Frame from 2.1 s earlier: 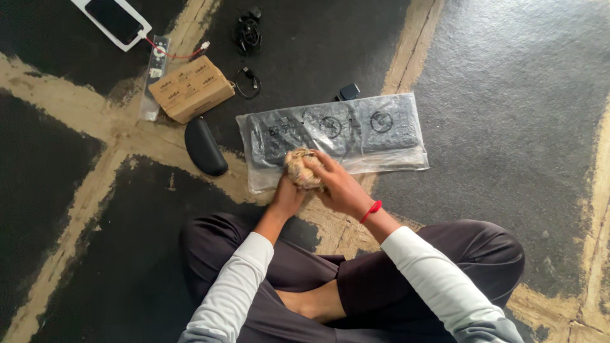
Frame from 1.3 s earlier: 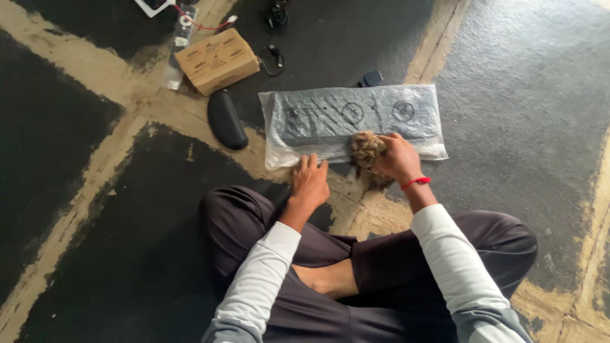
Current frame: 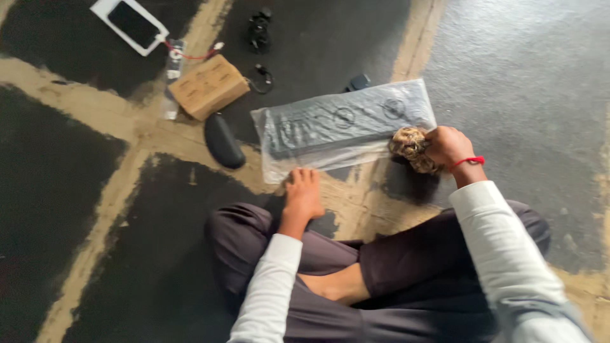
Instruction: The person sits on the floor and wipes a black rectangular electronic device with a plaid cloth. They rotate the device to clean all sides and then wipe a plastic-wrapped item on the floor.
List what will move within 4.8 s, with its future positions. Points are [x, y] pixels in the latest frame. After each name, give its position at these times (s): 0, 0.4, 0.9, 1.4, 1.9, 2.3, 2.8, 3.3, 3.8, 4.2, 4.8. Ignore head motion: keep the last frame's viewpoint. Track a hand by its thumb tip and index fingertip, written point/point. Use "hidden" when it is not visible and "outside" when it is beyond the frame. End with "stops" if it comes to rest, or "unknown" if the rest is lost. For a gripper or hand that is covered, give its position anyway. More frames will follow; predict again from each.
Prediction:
plaid cloth: [412, 149] [348, 146] [408, 130] [352, 133] [360, 148] [333, 137] [323, 116] [273, 130] [390, 119] [298, 128] [268, 120]
left hand: [315, 209]/[312, 172] [338, 181]/[331, 161] [338, 177]/[335, 162] [337, 180]/[333, 167] [335, 184]/[335, 163] [333, 186]/[328, 169] [335, 191]/[329, 163] [342, 191]/[338, 170] [328, 180]/[317, 159] [313, 181]/[297, 164] [314, 184]/[301, 172]
right hand: [426, 150]/[422, 141] [370, 154]/[364, 142] [428, 128]/[429, 122] [360, 154]/[361, 130] [371, 156]/[364, 140] [354, 157]/[343, 134] [345, 125]/[343, 117] [296, 154]/[282, 134] [381, 144]/[392, 131] [315, 151]/[313, 132] [258, 134]/[255, 113]

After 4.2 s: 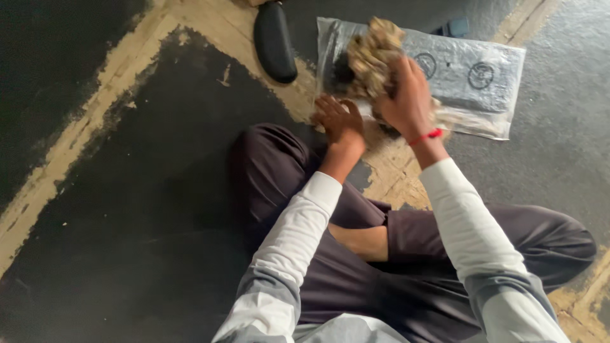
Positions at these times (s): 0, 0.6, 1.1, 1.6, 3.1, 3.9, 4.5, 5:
plaid cloth: [374, 59] [335, 36] [333, 83] [340, 63] [501, 83] [496, 126] [508, 73] [422, 77]
left hand: [355, 126]/[344, 101] [355, 130]/[343, 112] [354, 132]/[343, 113] [353, 131]/[339, 113] [410, 138]/[420, 114] [403, 142]/[406, 128] [402, 147]/[415, 121] [401, 147]/[406, 129]
right hand: [381, 94]/[388, 71] [316, 50]/[323, 20] [326, 109]/[319, 94] [323, 70]/[324, 48] [471, 99]/[505, 82] [486, 113]/[505, 107] [493, 98]/[499, 72] [429, 110]/[430, 73]

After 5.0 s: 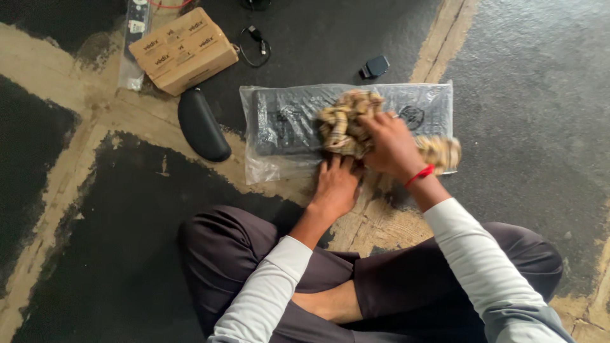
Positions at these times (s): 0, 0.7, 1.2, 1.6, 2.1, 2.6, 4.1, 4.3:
plaid cloth: [355, 124] [379, 128] [370, 114] [364, 108] [356, 127] [380, 111] [391, 87] [361, 104]
black smartwatch: [376, 67] [376, 67] [376, 67] [376, 67] [376, 67] [376, 67] [367, 59] [316, 82]
left hand: [356, 191]/[357, 172] [350, 178]/[349, 172] [352, 171]/[351, 163] [351, 169]/[344, 163] [350, 173]/[345, 160] [350, 176]/[351, 168] [359, 69]/[361, 55] [319, 90]/[312, 73]
right hand: [370, 154]/[360, 119] [389, 138]/[381, 120] [378, 145]/[378, 122] [364, 141]/[380, 111] [373, 167]/[361, 121] [392, 140]/[387, 107] [378, 125]/[393, 87] [360, 134]/[370, 96]

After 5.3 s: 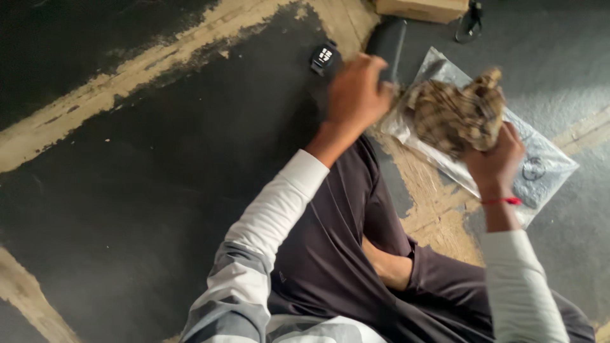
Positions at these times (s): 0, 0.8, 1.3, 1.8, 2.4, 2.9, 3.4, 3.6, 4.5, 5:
plaid cloth: [457, 114] [479, 148] [456, 156] [398, 108] [503, 197] [470, 158] [518, 179] [502, 163] [490, 150] [514, 152]
left hand: [388, 86]/[379, 68] [410, 141]/[409, 125] [407, 164]/[408, 138] [402, 172]/[403, 153] [402, 172]/[411, 142] [418, 165]/[427, 142] [426, 168]/[429, 154] [427, 168]/[429, 154] [419, 172]/[433, 157] [416, 176]/[432, 155]
right hand: [472, 138]/[478, 130] [452, 178]/[484, 153] [447, 182]/[466, 163] [414, 133]/[413, 106] [507, 210]/[513, 205] [476, 188]/[485, 164] [542, 190]/[555, 183] [509, 176]/[522, 171] [474, 167]/[492, 149] [483, 157]/[514, 146]

